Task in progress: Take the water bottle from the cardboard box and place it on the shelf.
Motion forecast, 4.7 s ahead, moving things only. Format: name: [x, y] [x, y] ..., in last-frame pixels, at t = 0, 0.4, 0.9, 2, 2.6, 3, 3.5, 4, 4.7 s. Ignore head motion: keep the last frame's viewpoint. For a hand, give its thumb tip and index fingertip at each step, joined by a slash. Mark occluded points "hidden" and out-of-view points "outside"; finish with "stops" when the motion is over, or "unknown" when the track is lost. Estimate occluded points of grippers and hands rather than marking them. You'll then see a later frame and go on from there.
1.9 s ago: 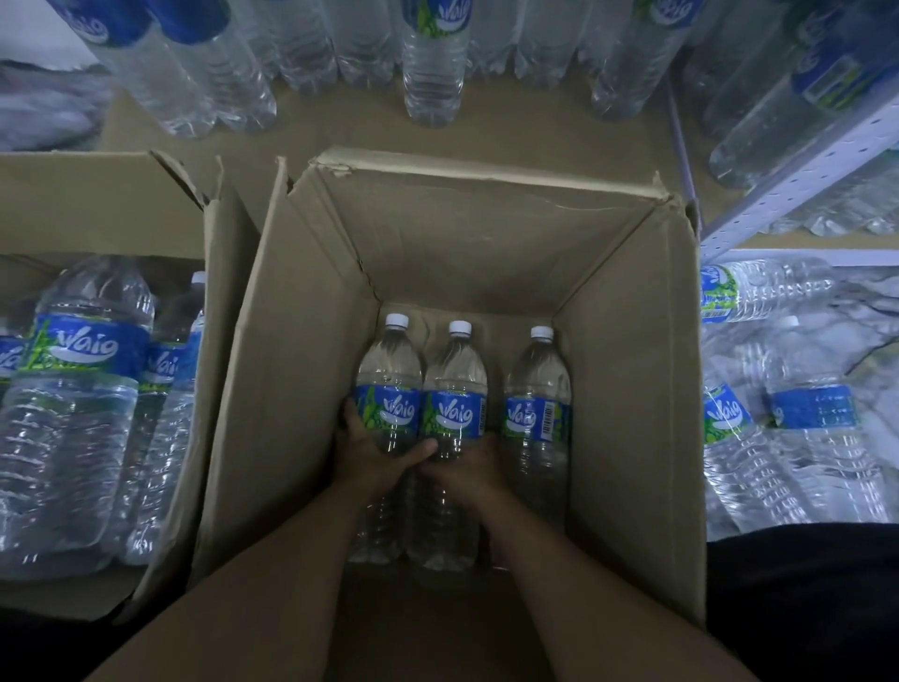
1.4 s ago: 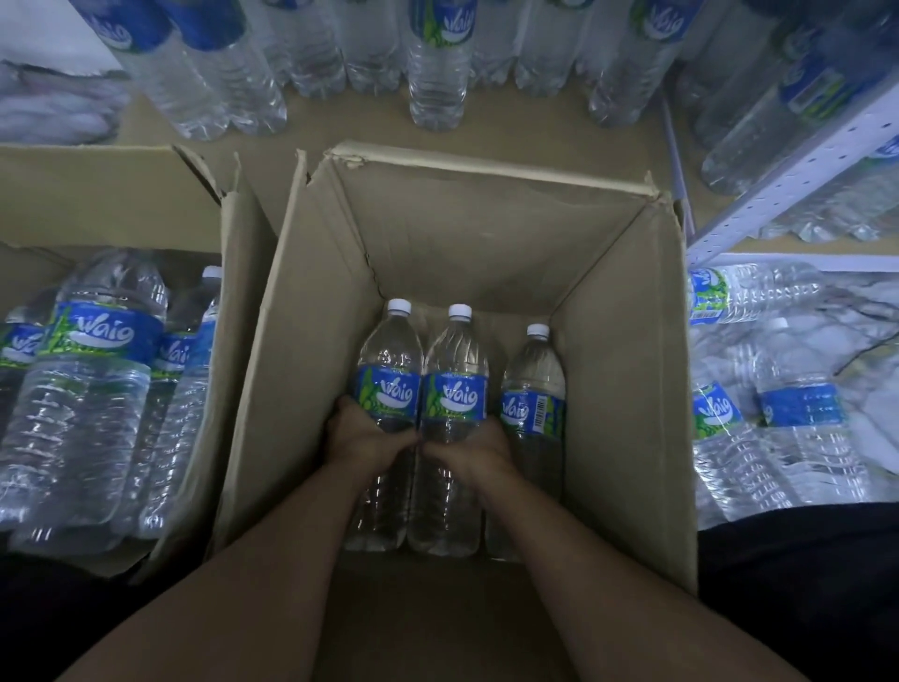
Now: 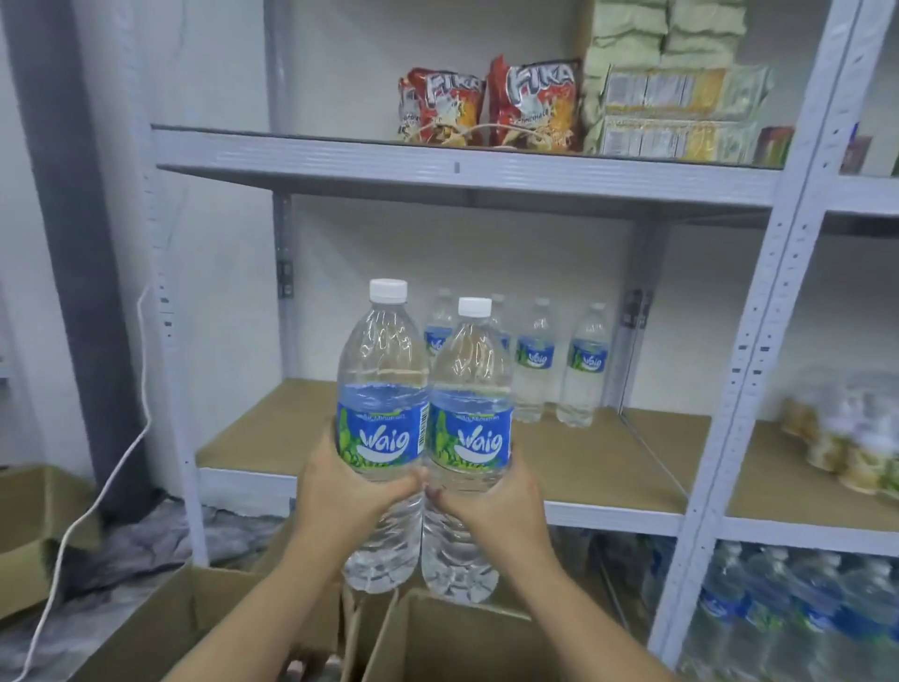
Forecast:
clear water bottle with blue label: [382, 436] [342, 359] [330, 337] [322, 344] [329, 344] [342, 337] stops
clear water bottle with blue label: [468, 446] [411, 382] [386, 351] [398, 344] stops
left hand: [426, 481]/[381, 431] [374, 391]/[339, 353] [355, 357]/[319, 328] [346, 364]/[313, 340] [353, 363]/[320, 339] [363, 354]/[332, 331] stops
right hand: [419, 490]/[466, 446] [376, 405]/[411, 368] [358, 372]/[392, 346] [370, 361]/[408, 345] [383, 407]/[404, 395] [384, 415]/[397, 414] stops

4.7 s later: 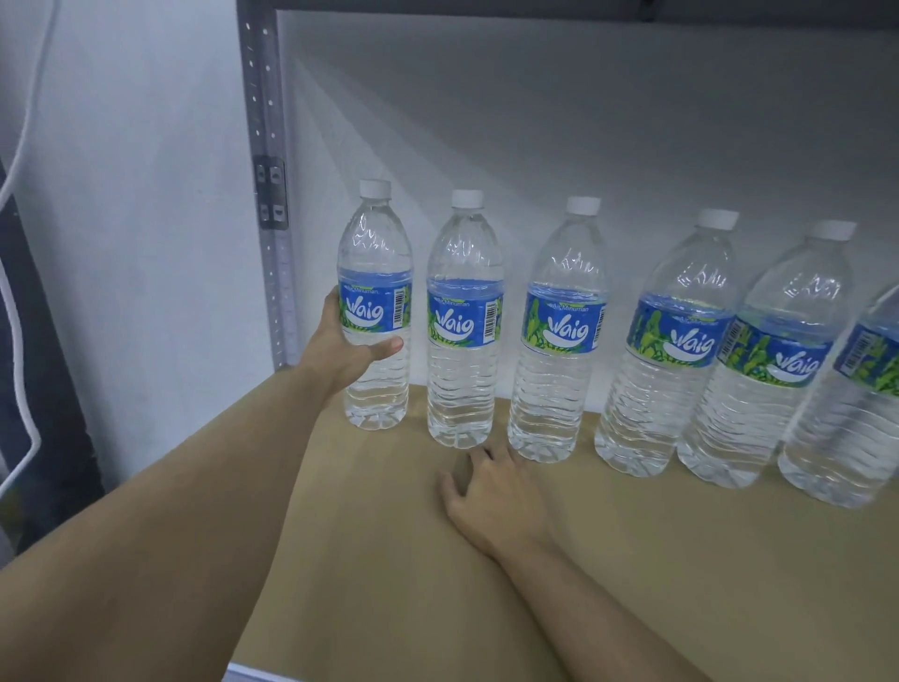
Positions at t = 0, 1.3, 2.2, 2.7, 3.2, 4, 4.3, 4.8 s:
clear water bottle with blue label: hidden hidden outside outside hidden [207, 384] [265, 339] [263, 296]
left hand: [398, 341]/[350, 288] outside outside outside outside [201, 502]/[187, 440] [244, 481]/[205, 442] [269, 494]/[212, 448]
right hand: [445, 469]/[470, 461] outside outside outside outside [233, 429]/[341, 342] [263, 363]/[336, 317] [242, 308]/[314, 282]

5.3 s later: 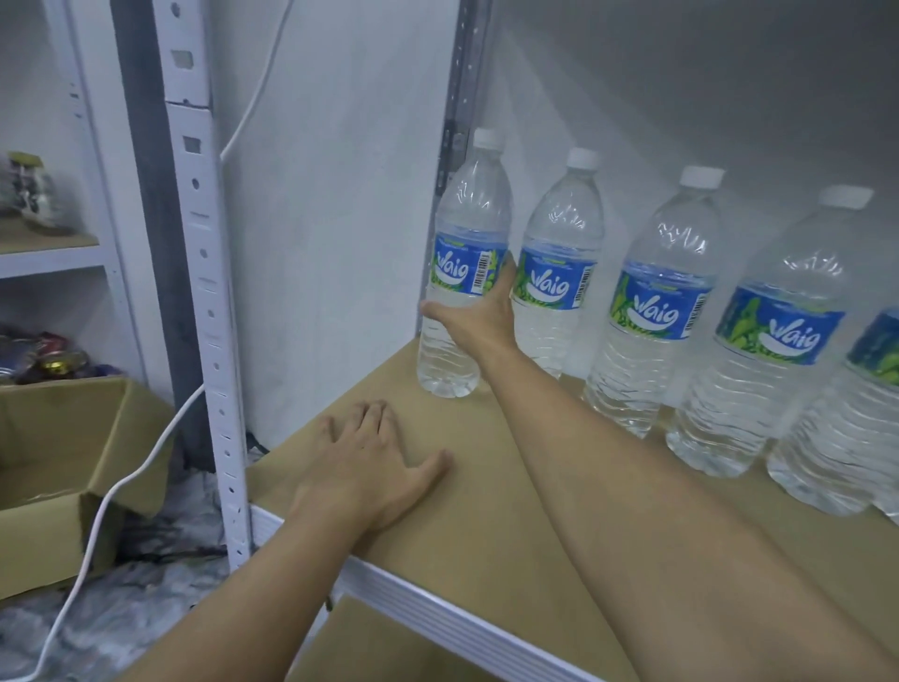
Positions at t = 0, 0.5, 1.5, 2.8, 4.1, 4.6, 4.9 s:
clear water bottle with blue label: [466, 267] [463, 261] [463, 264] [434, 452] stops
left hand: [446, 447]/[386, 399] [447, 447]/[387, 397] [443, 442]/[390, 402] outside outside outside outside
right hand: [425, 304]/[500, 251] [424, 297]/[495, 249] [437, 312]/[494, 298] outside outside outside unknown

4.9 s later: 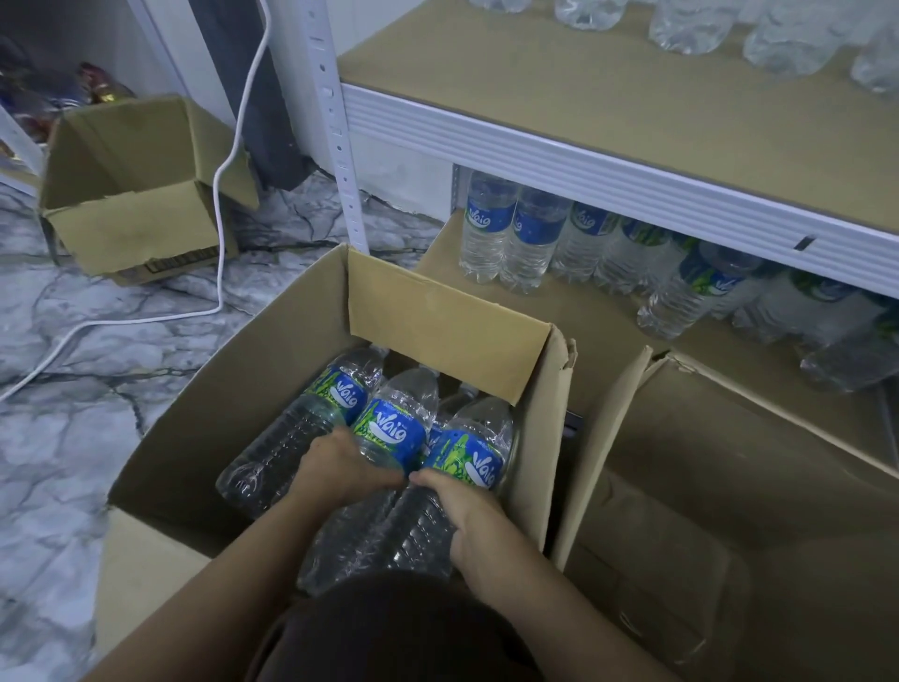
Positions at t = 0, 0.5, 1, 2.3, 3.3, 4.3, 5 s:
clear water bottle with blue label: [372, 471] [358, 465] [324, 419] hidden outside outside outside
clear water bottle with blue label: [436, 495] [428, 490] [397, 466] hidden outside outside outside
left hand: [406, 474]/[344, 438] [400, 461]/[363, 452] [378, 437]/[311, 391] unknown

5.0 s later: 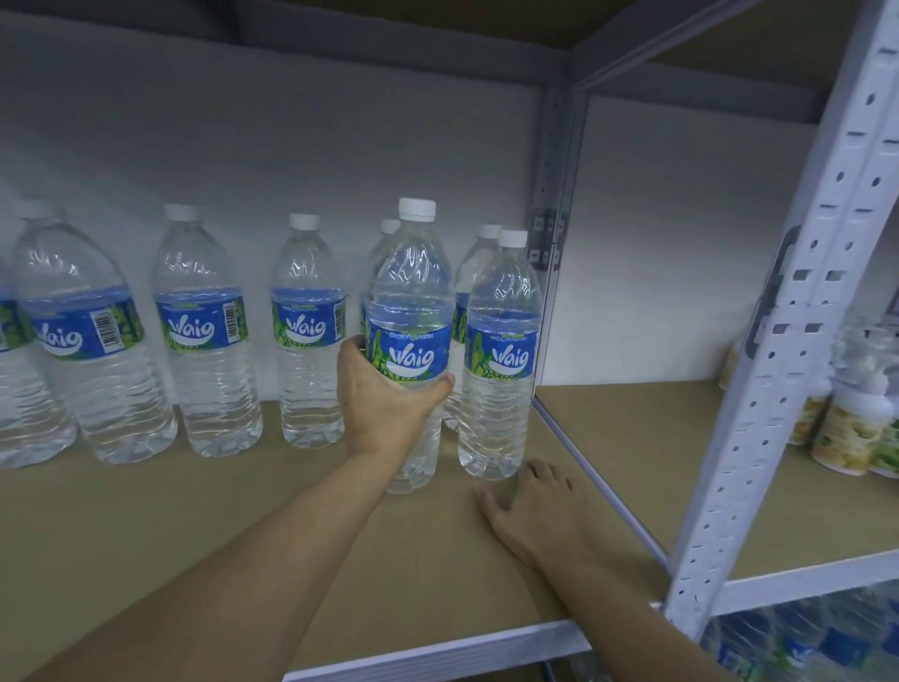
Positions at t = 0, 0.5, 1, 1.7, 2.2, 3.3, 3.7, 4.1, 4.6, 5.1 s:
left hand: [451, 375]/[379, 340] [457, 411]/[376, 352] [448, 425]/[386, 381] [444, 456]/[383, 414] [218, 582]/[220, 561] outside outside outside outside unknown
right hand: [482, 482]/[512, 469] [482, 484]/[514, 468] [483, 481]/[511, 467] [487, 483]/[510, 485] [270, 568]/[278, 491] outside outside outside outside outside

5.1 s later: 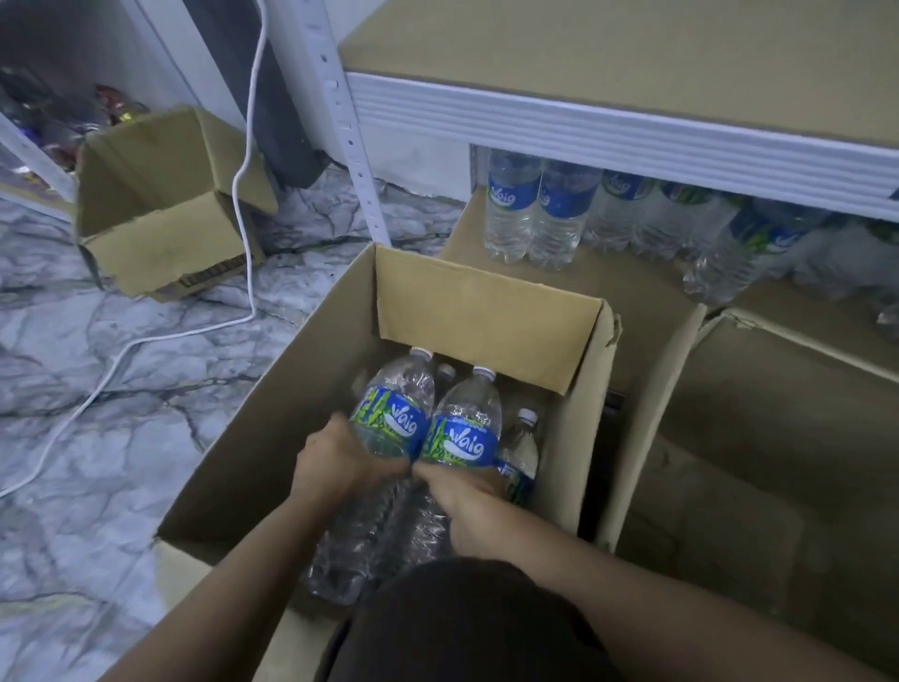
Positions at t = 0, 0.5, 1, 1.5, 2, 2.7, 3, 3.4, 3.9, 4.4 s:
clear water bottle with blue label: [368, 471] [339, 487] [248, 432] [91, 376] [373, 55] outside outside outside outside outside
clear water bottle with blue label: [449, 481] [433, 489] [367, 537] [321, 428] [623, 61] outside outside outside outside outside
left hand: [414, 461]/[353, 437] [409, 459]/[365, 449] [316, 436]/[229, 390] [198, 413]/[3, 315] [513, 111]/outside unknown
right hand: [405, 460]/[457, 473] [410, 482]/[411, 483] [361, 442]/[355, 479] [243, 466]/[314, 391] [509, 157]/[643, 17] outside outside outside outside outside

